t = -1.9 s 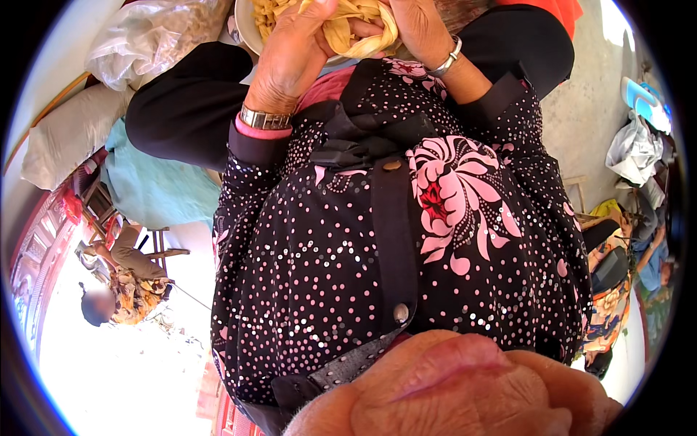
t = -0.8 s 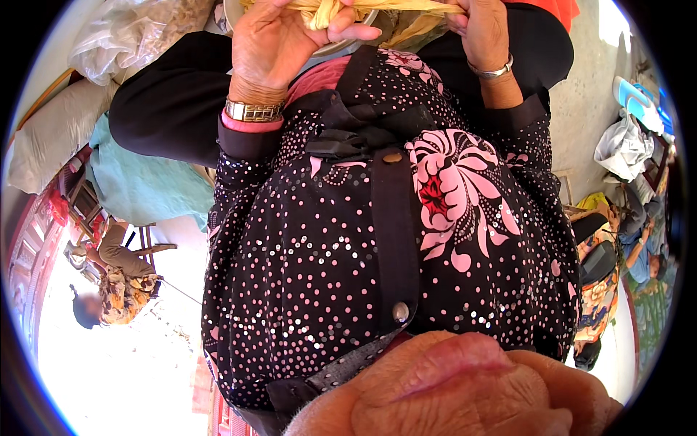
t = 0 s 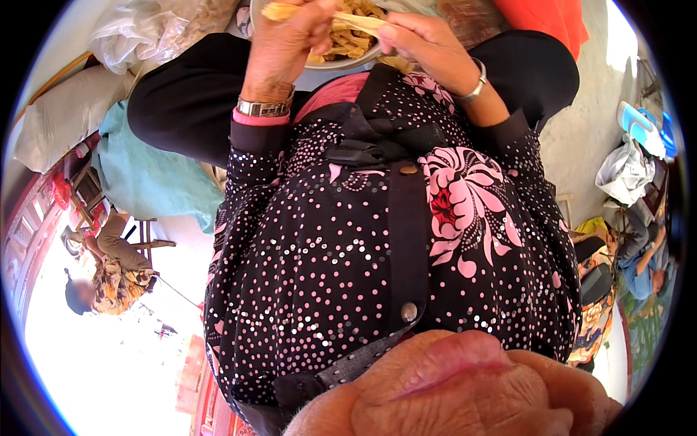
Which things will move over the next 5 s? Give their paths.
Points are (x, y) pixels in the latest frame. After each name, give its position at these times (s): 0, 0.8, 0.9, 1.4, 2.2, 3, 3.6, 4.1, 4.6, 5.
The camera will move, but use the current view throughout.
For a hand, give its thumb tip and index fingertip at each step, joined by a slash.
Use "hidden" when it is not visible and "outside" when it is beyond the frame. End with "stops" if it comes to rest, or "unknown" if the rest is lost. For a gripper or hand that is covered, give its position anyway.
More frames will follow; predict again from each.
long yellow tofu skin strip: (351, 21) outside outside outside (340, 28) (346, 34) (356, 30) (362, 46) (363, 41) (335, 19)

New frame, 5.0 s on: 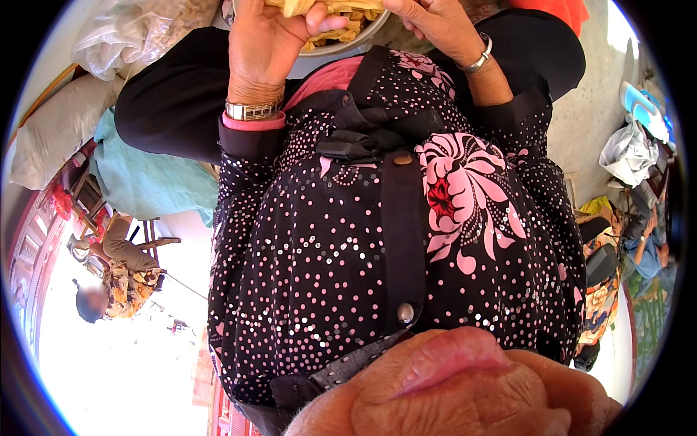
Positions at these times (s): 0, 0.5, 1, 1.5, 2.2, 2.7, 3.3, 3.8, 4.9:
long yellow tofu skin strip: (316, 5) (340, 7) outside outside outside (352, 10) (289, 4) (312, 18) (344, 22)
right hand: outside/(383, 9) (339, 18)/(342, 20) outside unknown

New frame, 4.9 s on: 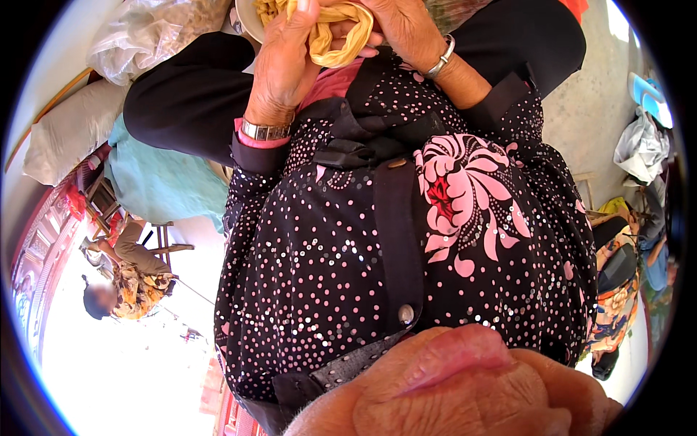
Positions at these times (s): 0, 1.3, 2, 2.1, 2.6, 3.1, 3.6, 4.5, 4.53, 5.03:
long yellow tofu skin strip: (340, 35) (334, 10) outside outside outside (344, 4) outside (317, 2) (319, 2) (332, 11)
left hand: outside (318, 2)/outside unknown
right hand: outside (347, 19)/(345, 26) unknown

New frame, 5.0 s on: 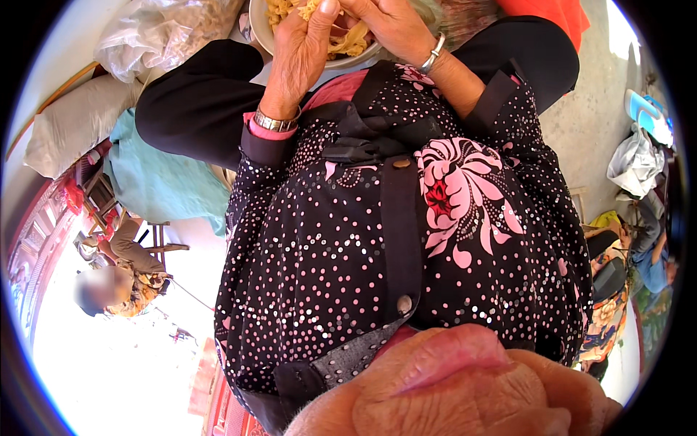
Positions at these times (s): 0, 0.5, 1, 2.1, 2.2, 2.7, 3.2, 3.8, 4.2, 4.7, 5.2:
long yellow tofu skin strip: (338, 27) (348, 34) (350, 16) outside outside outside outside (308, 14) outside (304, 26) (314, 19)
left hand: (327, 2)/outside (307, 1)/(364, 3) outside outside outside unknown
right hand: outside outside (399, 7)/(402, 24) outside outside unknown

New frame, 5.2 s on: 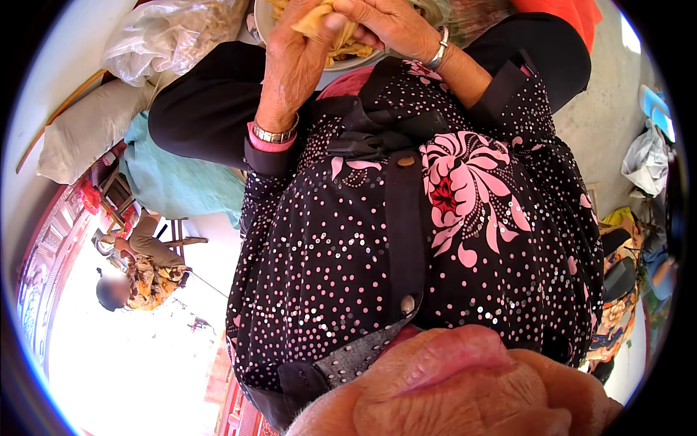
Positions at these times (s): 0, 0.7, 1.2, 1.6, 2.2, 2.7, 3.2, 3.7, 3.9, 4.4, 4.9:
long yellow tofu skin strip: (316, 22) (345, 18) (340, 19) (338, 27) (326, 9) outside outside outside outside outside (310, 5)
left hand: (327, 8)/outside (260, 4)/outside (306, 1)/(330, 10) (322, 12)/(332, 10) (266, 12)/(270, 7) outside unknown
right hand: outside/(323, 3) outside/(393, 1) (372, 18)/(377, 11) (347, 28)/(347, 31) (361, 14)/(381, 22) outside outside outside (314, 64)/(317, 54) (332, 16)/(332, 22) outside

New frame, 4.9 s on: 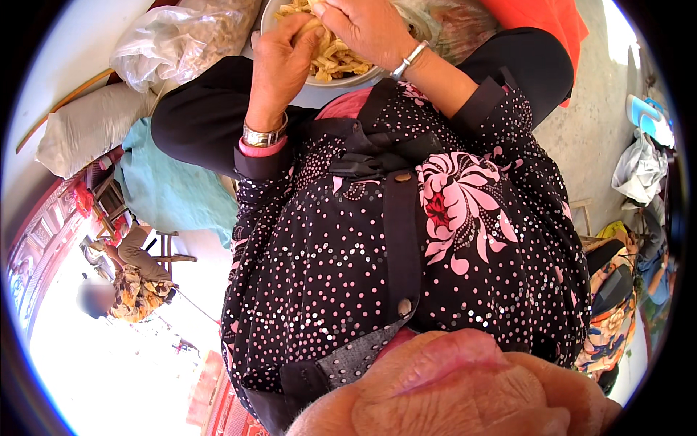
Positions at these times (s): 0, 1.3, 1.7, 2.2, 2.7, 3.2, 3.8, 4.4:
long yellow tofu skin strip: (313, 24) (320, 32) (336, 48) (322, 38) (287, 40) (337, 39) (276, 50) (320, 52)
left hand: (319, 29)/(318, 33) (338, 17)/outside (300, 10)/(343, 4) (276, 12)/(319, 7) (318, 25)/(322, 30) (291, 33)/(295, 30) (304, 51)/(301, 27) (317, 15)/(350, 14)
right hand: (307, 17)/(313, 12) (338, 21)/(338, 29) (349, 18)/(346, 10) (368, 32)/(373, 29) (366, 36)/(372, 29) (371, 38)/(375, 32) (374, 20)/(379, 5) (353, 37)/(347, 28)

